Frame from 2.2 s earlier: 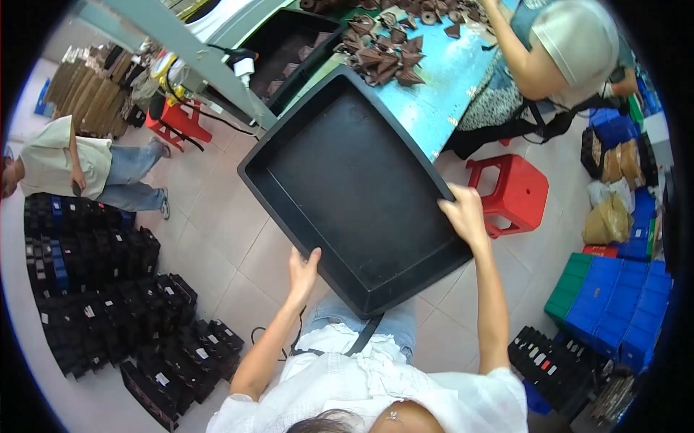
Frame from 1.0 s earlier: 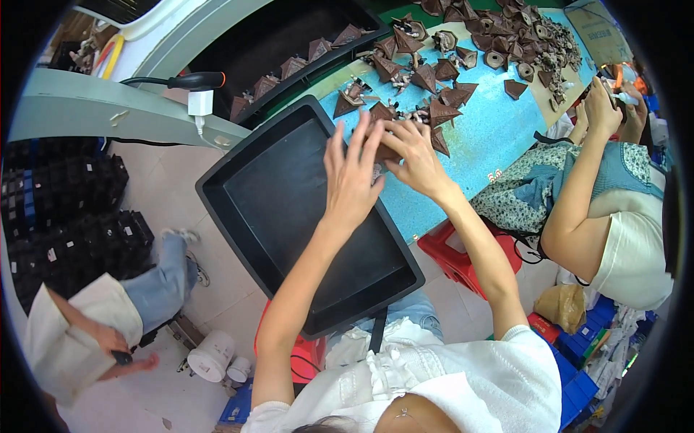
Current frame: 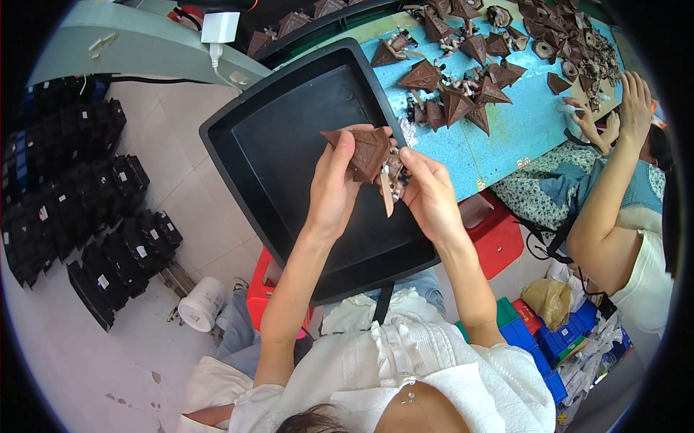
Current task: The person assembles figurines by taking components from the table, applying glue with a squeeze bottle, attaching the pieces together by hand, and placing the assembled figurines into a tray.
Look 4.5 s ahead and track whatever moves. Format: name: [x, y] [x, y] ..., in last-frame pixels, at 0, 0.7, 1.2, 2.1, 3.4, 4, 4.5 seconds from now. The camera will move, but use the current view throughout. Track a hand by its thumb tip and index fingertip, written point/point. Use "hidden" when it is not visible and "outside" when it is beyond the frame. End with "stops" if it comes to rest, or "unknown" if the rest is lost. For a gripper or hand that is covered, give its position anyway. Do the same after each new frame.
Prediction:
brown pyramid-head figurine: [371, 160] [364, 204] [286, 151] [255, 145] stops
left hand: [329, 130]/[369, 128] [340, 147]/[351, 159] [259, 219]/[234, 211] [323, 283]/[311, 279] [306, 207]/[304, 203] [240, 210]/[239, 204] [312, 341]/[311, 313]
right hand: [396, 157]/[386, 153] [363, 227]/[391, 197] [302, 161]/[302, 154] [395, 185]/[392, 172] [443, 202]/[444, 198] [446, 246]/[462, 235] [457, 401]/[480, 408]

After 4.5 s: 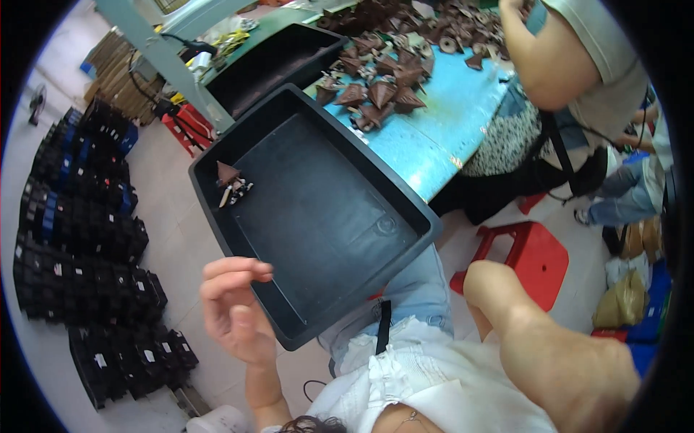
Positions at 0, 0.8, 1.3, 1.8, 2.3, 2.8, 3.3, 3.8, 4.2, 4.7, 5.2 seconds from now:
brown pyramid-head figurine: [327, 90] [332, 67] [325, 139] [399, 113] [414, 138] [318, 177] [307, 202] [319, 213] [318, 217] [320, 210] [504, 167]
left hand: [237, 313]/[243, 273] [352, 239]/[349, 213] [306, 120]/[336, 127] [349, 84]/[354, 86] [316, 139]/[326, 140] [281, 163]/[322, 162] [282, 177]/[306, 176] [292, 181]/[327, 184] [299, 192]/[335, 197] [295, 184]/[336, 189] [307, 181]/[331, 165]

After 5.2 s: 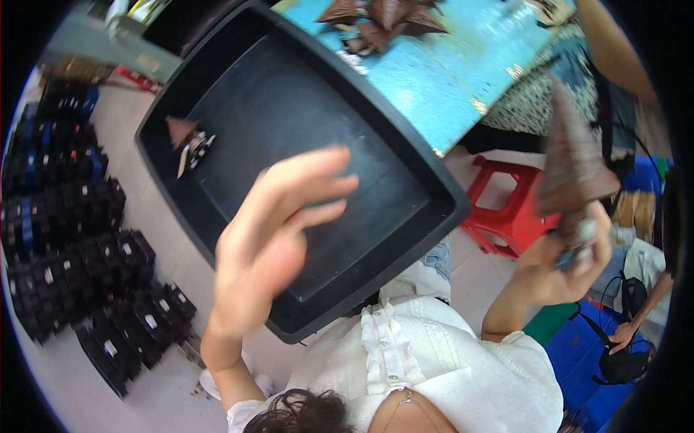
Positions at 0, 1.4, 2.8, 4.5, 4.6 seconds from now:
brown pyramid-head figurine: [367, 39] [366, 39] [290, 202] [327, 237] [326, 233]
left hand: [293, 238]/[321, 138] [391, 354]/[392, 310] [242, 157]/[278, 157] [291, 172]/[327, 189] [287, 170]/[325, 185]
right hand: [556, 248]/[591, 223] [362, 52]/[371, 7] [331, 228]/[310, 199] [355, 262]/[358, 260] [356, 259]/[357, 256]

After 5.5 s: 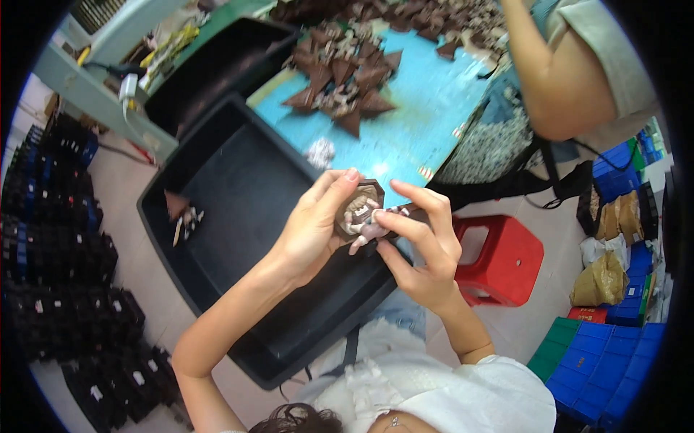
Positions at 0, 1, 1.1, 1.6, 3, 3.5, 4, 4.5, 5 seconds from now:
brown pyramid-head figurine: [363, 214] [408, 118] [409, 119] [415, 124] [411, 137] [398, 259] [334, 235] hidden hidden
left hand: [348, 172]/[370, 182] [390, 88]/[415, 96] [390, 89]/[417, 96] [397, 89]/[421, 98] [416, 105]/[411, 114] [383, 159]/[384, 144] [224, 176]/[229, 167] [253, 221]/[244, 245] [279, 232]/[266, 176]
right hand: [384, 239]/[384, 215] [428, 132]/[427, 136] [426, 133]/[426, 135] [428, 139]/[427, 134] [403, 144]/[425, 117] [398, 254]/[397, 257] [332, 238]/[339, 239] [434, 220]/[435, 221] [329, 152]/[343, 125]

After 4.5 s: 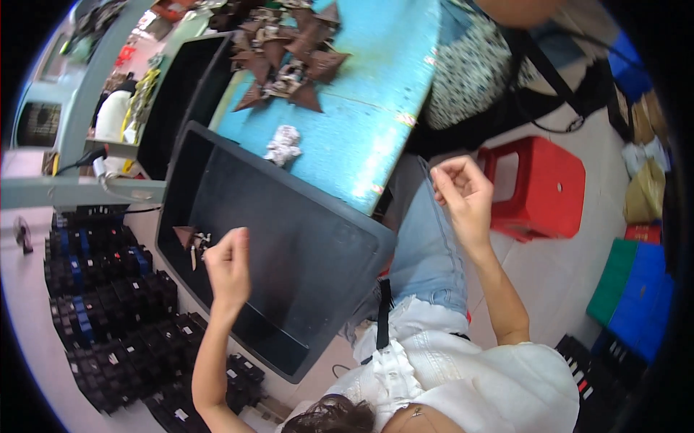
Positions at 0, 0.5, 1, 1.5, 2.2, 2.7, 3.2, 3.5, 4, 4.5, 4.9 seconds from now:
brown pyramid-head figurine: [298, 92] [285, 109] [233, 223] [262, 231] [252, 219] [269, 246] [264, 262] [260, 250] [245, 220] [229, 232] [234, 241]
white glue squeeze bottle: hidden hidden hidden hidden hidden hidden hidden hidden [49, 117] [77, 74] [147, 207]
left hand: [242, 229]/[244, 252] [261, 235]/[219, 194] [203, 214]/[258, 189] [242, 218]/[266, 205] [244, 220]/[253, 189] [266, 237]/[262, 211] [261, 251]/[255, 231] [261, 237]/[253, 222] [233, 217]/[253, 190] [210, 225]/[233, 197] [223, 228]/[238, 209]
right hand: [432, 171]/[436, 172] [286, 138]/[294, 104] [247, 239]/[249, 216] [259, 237]/[269, 228] [264, 212]/[284, 224] [274, 229]/[264, 210] [274, 240]/[259, 225] [266, 226]/[259, 214] [166, 144]/[161, 128] [84, 76]/[91, 51] [192, 193]/[191, 172]

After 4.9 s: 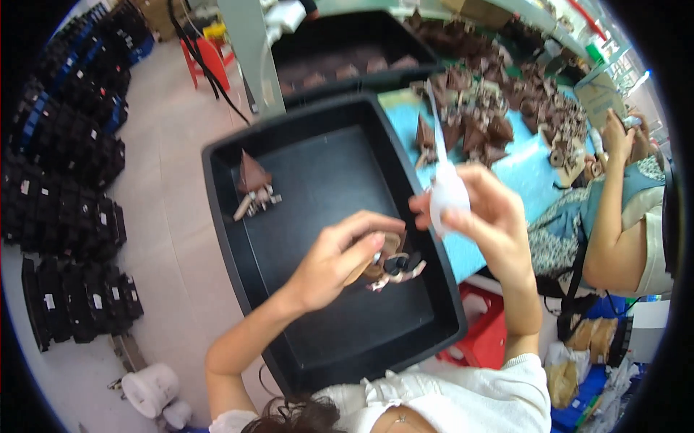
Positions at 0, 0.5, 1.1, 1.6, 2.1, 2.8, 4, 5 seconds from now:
brown pyramid-head figurine: [388, 260] [397, 284] [398, 288] [398, 291] [399, 283] [402, 274] [382, 266] [401, 275]
white glue squeeze bottle: [448, 195] [480, 271] [474, 267] [473, 274] [497, 264] [503, 244] hidden hidden
left hand: [382, 237]/[399, 230] [385, 268]/[409, 254] [388, 272]/[410, 260] [387, 274]/[407, 260] [391, 269]/[409, 254] [392, 255]/[403, 242] [374, 249]/[385, 233] [389, 261]/[398, 244]
right hand: [445, 211]/[434, 180] [478, 285]/[475, 262] [472, 282]/[474, 262] [465, 293]/[476, 266] [515, 270]/[500, 254] [525, 242]/[492, 227] [397, 88]/[397, 37] [412, 258]/[385, 230]

